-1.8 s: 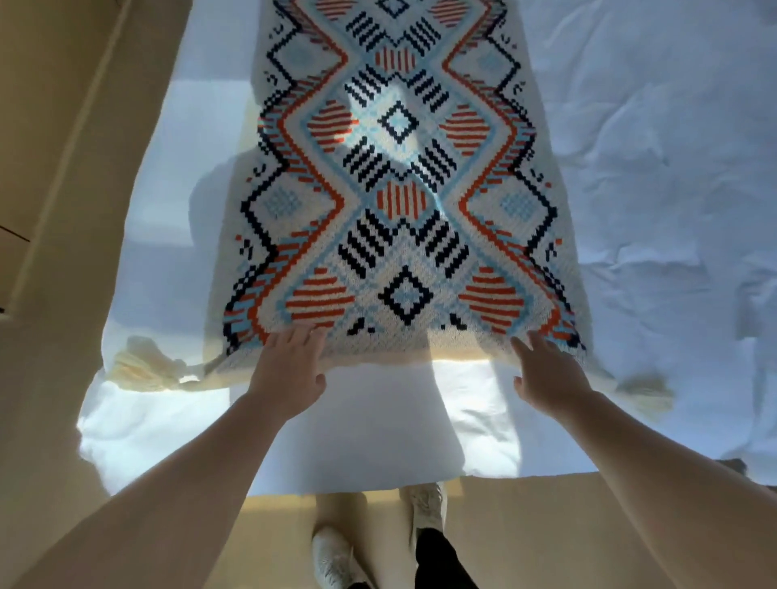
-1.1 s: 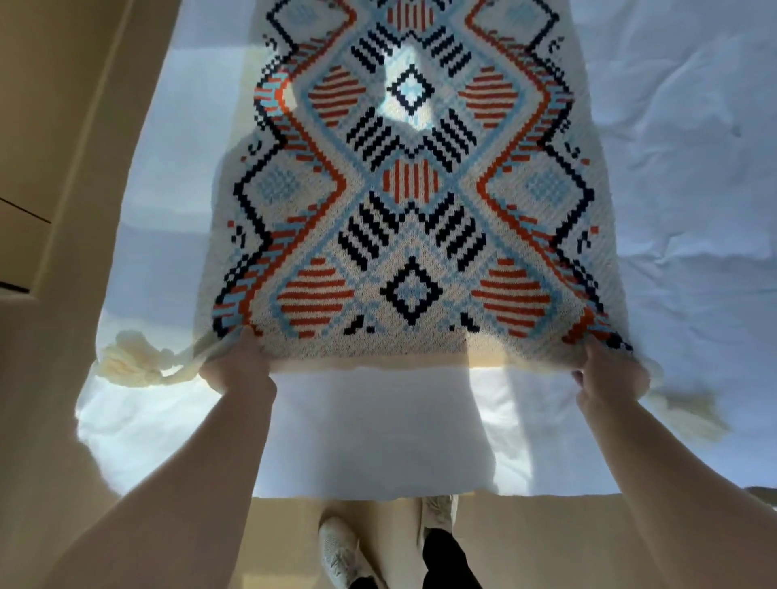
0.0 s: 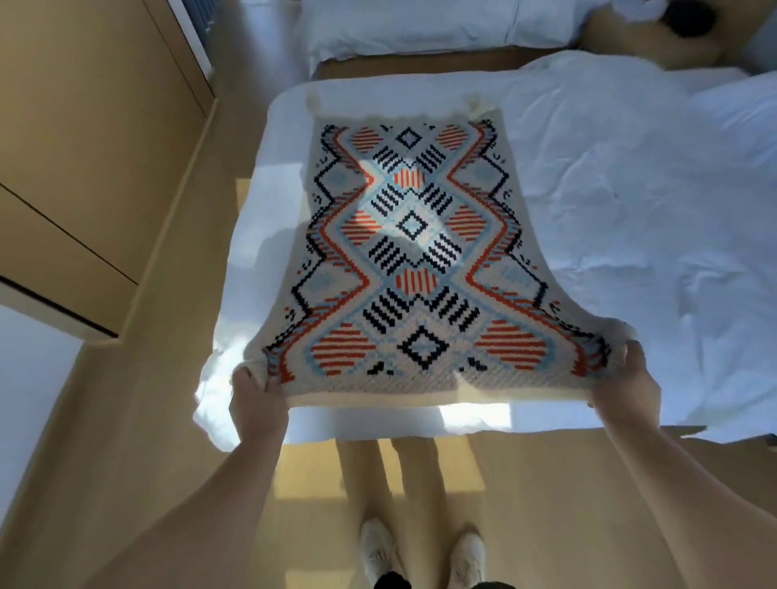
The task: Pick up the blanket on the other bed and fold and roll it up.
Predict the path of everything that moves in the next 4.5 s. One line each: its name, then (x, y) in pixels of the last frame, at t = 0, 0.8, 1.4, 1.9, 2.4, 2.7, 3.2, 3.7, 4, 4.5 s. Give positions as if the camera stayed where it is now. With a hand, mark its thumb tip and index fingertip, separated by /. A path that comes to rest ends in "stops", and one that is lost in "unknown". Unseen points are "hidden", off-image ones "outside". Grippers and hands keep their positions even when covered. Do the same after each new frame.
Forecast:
patterned knit blanket with tassels: (415, 249) (414, 226) (413, 208) (414, 214) (414, 227) (414, 224) (415, 217) (414, 219) (414, 195) (414, 189)
left hand: (272, 380)/(264, 374) (291, 298)/(275, 280) (322, 249)/(304, 246) (318, 312)/(290, 310) (341, 266)/(338, 249) (330, 258)/(328, 264) (383, 292)/(377, 279) (355, 309)/(365, 296) (342, 253)/(346, 254) (361, 229)/(364, 209)
right hand: (607, 383)/(621, 342) (580, 277)/(580, 276) (531, 251)/(539, 247) (530, 315)/(551, 305) (519, 268)/(516, 254) (526, 258)/(523, 258) (481, 293)/(491, 292) (512, 325)/(505, 316) (509, 254)/(504, 253) (474, 224)/(474, 209)

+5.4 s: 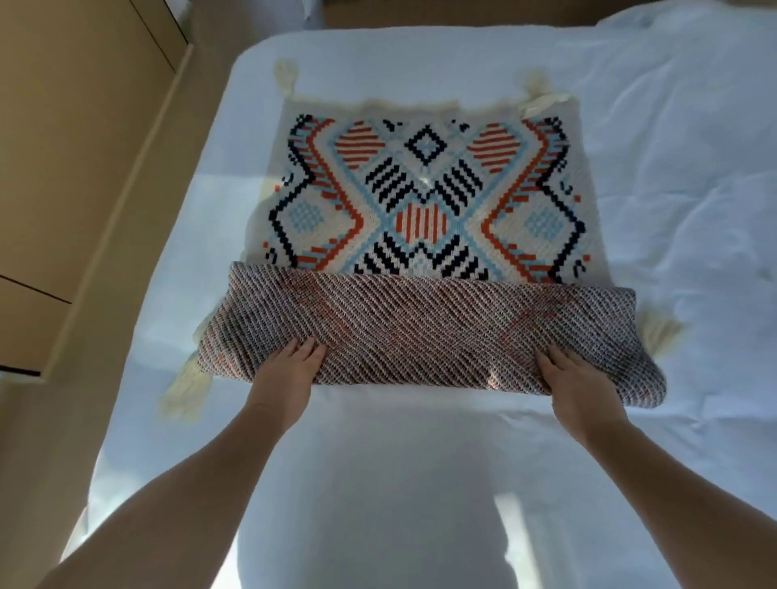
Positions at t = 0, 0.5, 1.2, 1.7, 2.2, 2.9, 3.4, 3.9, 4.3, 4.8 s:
patterned knit blanket with tassels: (425, 261) (426, 366) (426, 277) (423, 277) (424, 285) (413, 395) (425, 317) (422, 288) (419, 293) (406, 293)
left hand: (296, 365)/(321, 332) (265, 518)/(303, 467) (288, 274)/(303, 248) (326, 366)/(335, 317) (300, 355)/(324, 319) (247, 463)/(282, 422) (264, 290)/(285, 280) (400, 324)/(403, 293) (472, 351)/(478, 310) (539, 268)/(520, 261)
right hand: (561, 377)/(539, 340) outside/(601, 534) (599, 284)/(585, 258) (544, 389)/(536, 333) (551, 359)/(532, 329) (607, 480)/(575, 443) (603, 299)/(575, 278) (548, 307)/(537, 294) (590, 338)/(622, 353) (557, 285)/(558, 274)

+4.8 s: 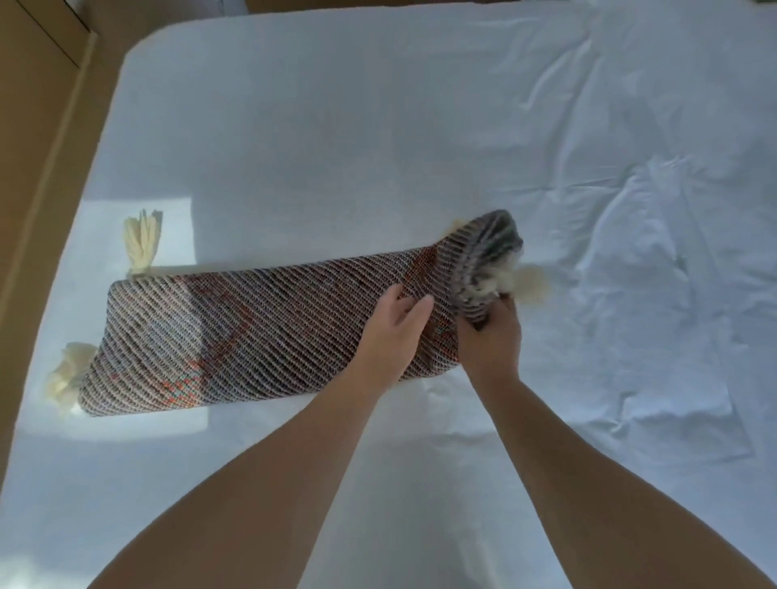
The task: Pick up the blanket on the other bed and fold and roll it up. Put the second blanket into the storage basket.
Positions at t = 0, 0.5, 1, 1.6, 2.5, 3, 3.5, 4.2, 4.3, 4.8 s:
patterned knit blanket with tassels: (310, 328) (276, 326) (239, 327) (225, 333) (207, 332) outside outside hidden hidden hidden
left hand: (434, 299)/(422, 287) (360, 277)/(358, 285) (169, 305)/(170, 294) (107, 330)/(100, 336) (89, 339)/(91, 323) outside unknown
right hand: (463, 309)/(467, 295) (395, 373)/(384, 322) (264, 367)/(283, 324) (266, 335)/(282, 301) (249, 326)/(271, 299) outside unknown

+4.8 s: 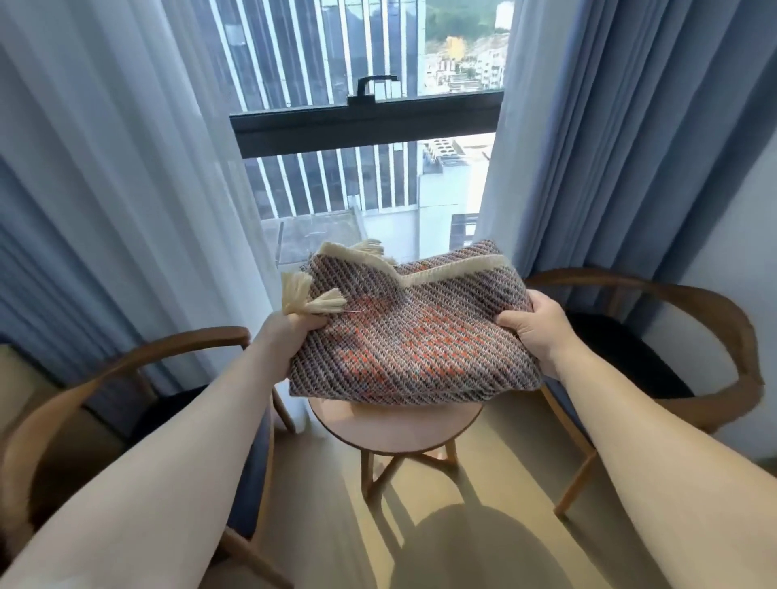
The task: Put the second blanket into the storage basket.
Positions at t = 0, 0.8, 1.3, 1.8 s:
patterned knit blanket with tassels: (413, 330) (430, 281) (393, 320) (392, 326)
left hand: (328, 323)/(330, 307) (377, 280)/(377, 274) (353, 318)/(351, 311) (362, 321)/(347, 303)
right hand: (494, 322)/(497, 303) (483, 269)/(486, 257) (430, 312)/(433, 302) (426, 324)/(434, 305)

